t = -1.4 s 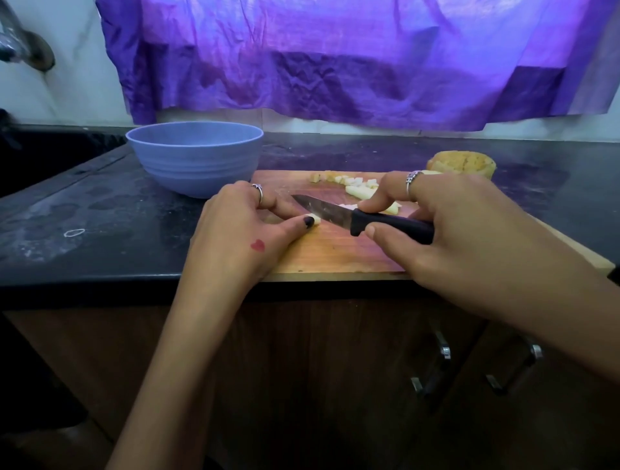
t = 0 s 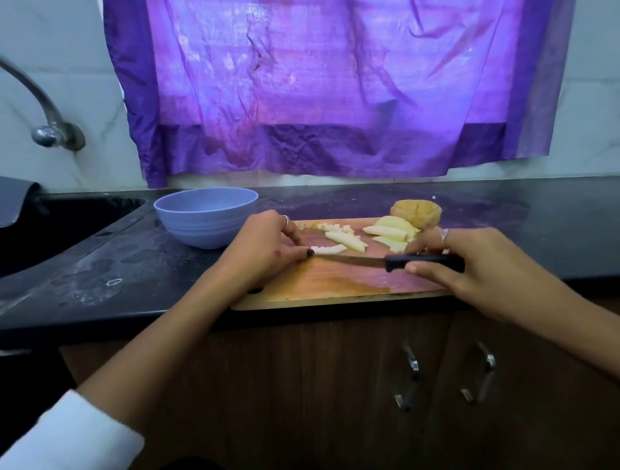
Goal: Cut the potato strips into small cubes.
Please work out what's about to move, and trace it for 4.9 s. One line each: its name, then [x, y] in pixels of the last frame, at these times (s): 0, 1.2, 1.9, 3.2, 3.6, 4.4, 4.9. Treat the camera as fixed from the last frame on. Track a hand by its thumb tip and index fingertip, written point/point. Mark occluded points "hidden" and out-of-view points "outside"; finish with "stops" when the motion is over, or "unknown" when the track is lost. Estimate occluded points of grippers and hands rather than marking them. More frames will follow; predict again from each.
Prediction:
black-handled paring knife: [387, 263] [419, 223] [430, 238] [367, 263] [367, 267] [358, 270] [352, 260]
thick potato strip: [346, 240] hidden [332, 222] [310, 266] stops
left hand: [314, 247]/[305, 247] [370, 245]/[337, 237] [340, 199]/[330, 208] [298, 263]/[287, 262] [299, 269]/[296, 269] stops
right hand: [401, 268]/[393, 258] [431, 222]/[432, 220] [445, 239]/[444, 234] [378, 263]/[357, 233] [376, 266]/[358, 245] [359, 270]/[350, 255] [355, 259]/[349, 245]

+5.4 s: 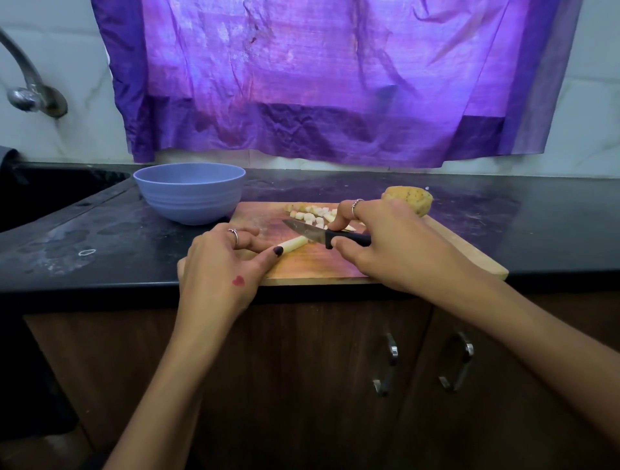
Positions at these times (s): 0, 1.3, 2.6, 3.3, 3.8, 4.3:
black-handled paring knife: [327, 237] [323, 236] [313, 240] [322, 243] [313, 241] [304, 244]
right hand: [329, 236]/[325, 225] [324, 232]/[318, 218] [313, 235]/[306, 221] [322, 241]/[316, 219] [314, 241]/[308, 227] [303, 239]/[300, 227]

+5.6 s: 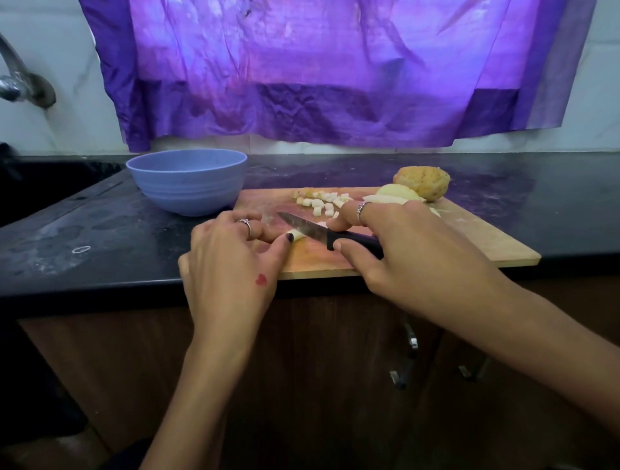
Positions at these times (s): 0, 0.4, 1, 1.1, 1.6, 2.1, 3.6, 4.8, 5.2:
black-handled paring knife: [329, 237] [325, 241] [308, 239] [308, 241] [318, 244] [325, 245] [379, 229] [430, 172] [444, 176]
left hand: [292, 227]/[281, 234] [292, 227]/[287, 235] [284, 233]/[285, 230] [284, 233]/[285, 233] [285, 232]/[284, 237] [287, 230]/[289, 236] [319, 176]/[307, 190] [383, 201]/[359, 212] [348, 149]/[339, 181]
right hand: [327, 231]/[319, 214] [322, 230]/[314, 212] [304, 230]/[298, 214] [304, 231]/[298, 218] [315, 236]/[303, 210] [317, 236]/[305, 212] [394, 230]/[390, 214] [445, 173]/[444, 179] [460, 178]/[457, 182]

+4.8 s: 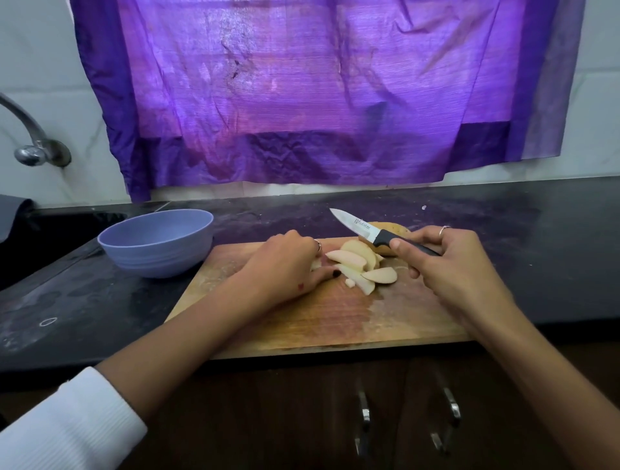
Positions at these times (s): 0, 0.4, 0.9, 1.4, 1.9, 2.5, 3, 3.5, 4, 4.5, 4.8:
black-handled paring knife: [378, 236] [387, 243] [372, 268] [339, 299] [319, 293] [318, 304] [294, 297] [308, 306] [288, 307] [305, 314] [292, 319]
thin tapered potato strip: hidden hidden hidden [285, 294] [285, 295] [283, 295] [282, 295] [280, 296] [279, 298] [277, 301] [270, 301]
left hand: [339, 261]/[316, 272] [303, 211]/[297, 242] [311, 280]/[296, 282] [283, 292]/[281, 290] [282, 294]/[282, 298] [284, 293]/[280, 301] [283, 294]/[283, 298] [282, 293]/[276, 306] [277, 298]/[280, 303] [279, 297]/[279, 282] [264, 298]/[262, 298]
right hand: [391, 238]/[392, 242] [402, 246]/[401, 249] [388, 273]/[391, 273] [345, 305]/[335, 278] [325, 287]/[305, 268] [324, 299]/[301, 267] [293, 290]/[275, 262] [318, 312]/[294, 268] [284, 299]/[276, 278] [306, 304]/[293, 274] [291, 311]/[287, 295]

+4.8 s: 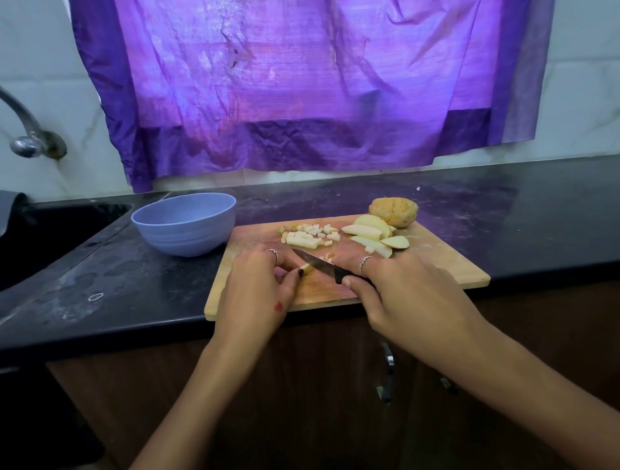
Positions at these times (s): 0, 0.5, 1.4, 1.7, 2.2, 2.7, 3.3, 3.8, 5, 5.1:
black-handled paring knife: [336, 273] [327, 274] [333, 279] [330, 277] [320, 275] [318, 273] [355, 243] [349, 245] [381, 208] [390, 194]
left hand: [299, 265]/[295, 266] [300, 266]/[300, 272] [302, 266]/[296, 273] [301, 265]/[298, 269] [294, 263]/[292, 267] [290, 265]/[290, 272] [300, 258]/[291, 261] [269, 218]/[271, 214] [330, 215]/[319, 208] [377, 234]/[354, 222]
right hand: [338, 265]/[327, 256] [324, 265]/[315, 253] [328, 271]/[321, 256] [327, 268]/[319, 253] [316, 271]/[310, 254] [316, 266]/[308, 253] [361, 242]/[361, 230] [360, 235]/[350, 226] [397, 204]/[392, 203] [407, 196]/[402, 197]

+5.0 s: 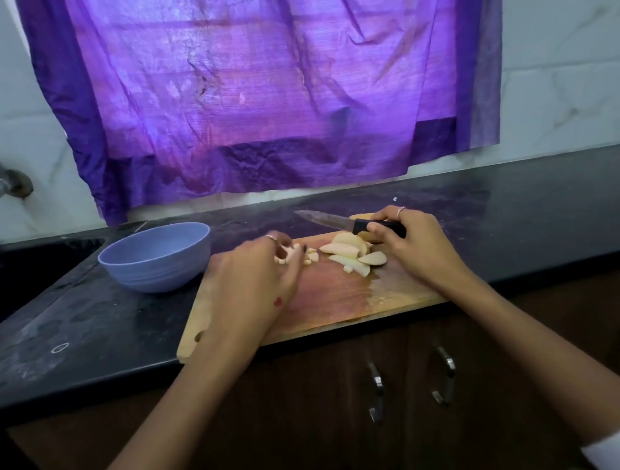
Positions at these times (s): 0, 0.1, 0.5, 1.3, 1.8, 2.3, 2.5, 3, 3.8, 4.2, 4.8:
black-handled paring knife: [356, 226] [362, 212] [368, 214] [370, 203] [325, 274] [321, 277] [321, 275] [309, 276] [355, 291] [339, 287] [353, 288]
small potato slice with skin: [373, 259] [373, 259] [374, 258] [294, 279] [296, 287] [297, 287] [296, 285] [303, 289] [305, 291] [305, 289] [287, 284]
left hand: [303, 239]/[292, 232] [351, 254]/[330, 243] [382, 257]/[366, 241] [287, 261]/[286, 273] [306, 286]/[287, 282] [308, 288]/[298, 273] [304, 288]/[298, 273] [274, 306]/[262, 299] [302, 283]/[298, 294] [304, 288]/[301, 289] [286, 277]/[293, 263]
right hand: [370, 221]/[366, 220] [379, 212]/[375, 214] [385, 212]/[381, 216] [382, 213]/[383, 206] [333, 272]/[312, 254] [324, 275]/[305, 263] [319, 274]/[310, 270] [310, 275]/[303, 271] [353, 289]/[342, 283] [341, 288]/[318, 270] [359, 290]/[346, 277]

